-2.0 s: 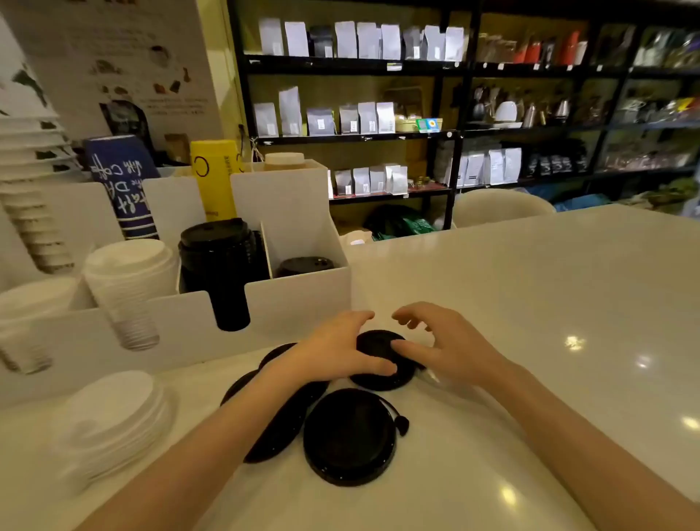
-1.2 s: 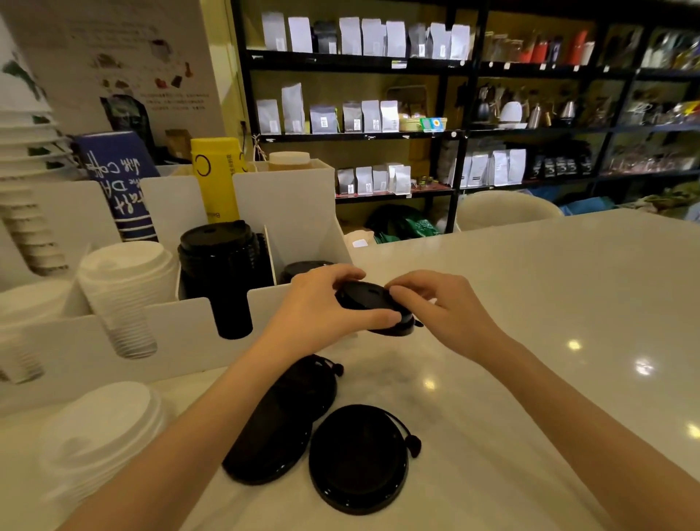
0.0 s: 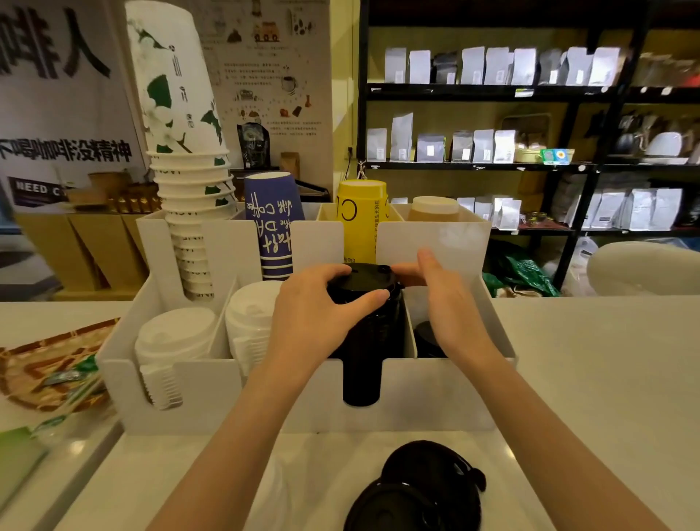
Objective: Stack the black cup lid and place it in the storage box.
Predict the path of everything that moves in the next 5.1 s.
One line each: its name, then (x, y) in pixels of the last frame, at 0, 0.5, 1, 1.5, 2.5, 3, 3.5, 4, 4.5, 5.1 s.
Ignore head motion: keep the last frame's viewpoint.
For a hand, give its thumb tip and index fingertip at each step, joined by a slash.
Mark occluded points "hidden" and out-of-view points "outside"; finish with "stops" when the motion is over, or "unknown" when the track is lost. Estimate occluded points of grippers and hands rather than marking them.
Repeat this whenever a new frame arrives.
black cup lid: (362, 280) (366, 285) (371, 288) (363, 309) (363, 309) hidden hidden hidden hidden hidden
black cup lid: (392, 515) (392, 515) (392, 515) (392, 515) (391, 457) (366, 278) (357, 271) (360, 284) (366, 284) (363, 294)
left hand: (385, 288)/(356, 256) (392, 295)/(355, 266) (386, 295)/(350, 278) (377, 398)/(360, 319) outside/(382, 425) (378, 323)/(343, 230) (367, 293)/(339, 232) (365, 304)/(339, 247) (372, 305)/(355, 260) (475, 453)/(468, 382)
right hand: (426, 247)/(384, 262) (413, 256)/(382, 263) (411, 287)/(382, 292) (449, 450)/(430, 381) (449, 443)/(410, 416) (433, 255)/(395, 249) (417, 256)/(388, 244) (405, 267)/(378, 262) (402, 274)/(383, 257) (485, 423)/(463, 376)

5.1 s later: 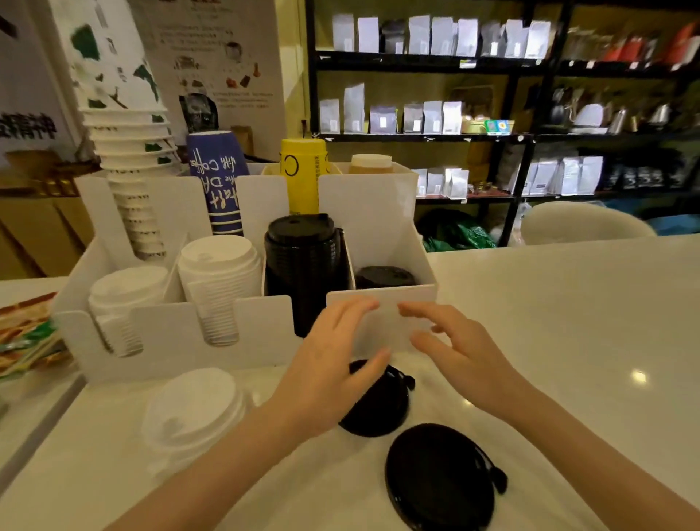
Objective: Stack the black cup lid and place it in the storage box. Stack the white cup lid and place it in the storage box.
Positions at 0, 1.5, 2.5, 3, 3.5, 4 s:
black cup lid: (375, 399) (312, 218) (299, 220) stops
left hand: (396, 346)/(391, 295) (330, 245)/(291, 170) (307, 237)/(286, 191) (310, 238)/(295, 207) (315, 241)/(293, 204) (435, 350)/(434, 276)
right hand: (407, 328)/(390, 295) (363, 200)/(335, 186) (351, 203)/(323, 206) (329, 225)/(319, 209) (334, 229)/(331, 199) (435, 332)/(437, 276)

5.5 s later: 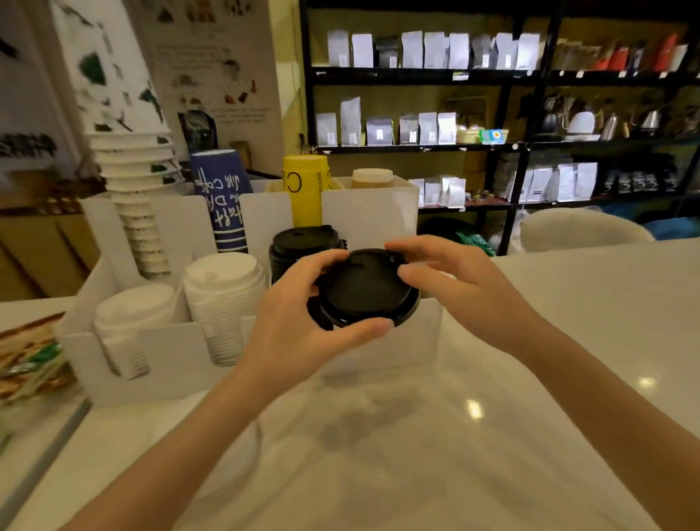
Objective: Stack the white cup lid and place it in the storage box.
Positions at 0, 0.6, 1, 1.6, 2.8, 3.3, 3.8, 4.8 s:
black cup lid: (367, 289) (307, 229) (309, 231) (311, 233) (308, 239) stops
stack of white cup lids: (219, 440) (219, 440) (219, 440) (219, 440) (207, 444) (197, 435) (90, 318) (130, 291)
left hand: (393, 329)/(359, 251) (330, 242)/(287, 193) (333, 244)/(287, 199) (329, 248)/(299, 209) (243, 496)/(178, 382) (221, 473)/(182, 387) (128, 365)/(78, 286) (140, 323)/(118, 261)
right hand: (398, 261)/(377, 236) (354, 211)/(343, 206) (346, 214)/(346, 215) (347, 222)/(328, 217) (214, 407)/(210, 371) (218, 413)/(199, 395) (120, 292)/(121, 266) (148, 269)/(153, 265)

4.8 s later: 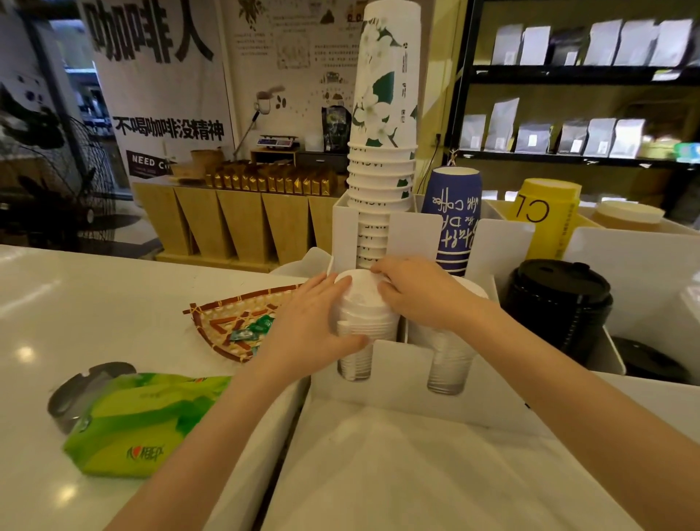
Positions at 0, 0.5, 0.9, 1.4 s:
left hand: (374, 333)/(354, 267) (362, 335)/(354, 265) (372, 338)/(356, 272) (366, 349)/(353, 270)
right hand: (379, 280)/(374, 274) (380, 279)/(369, 274) (377, 273)/(360, 267) (370, 280)/(365, 276)

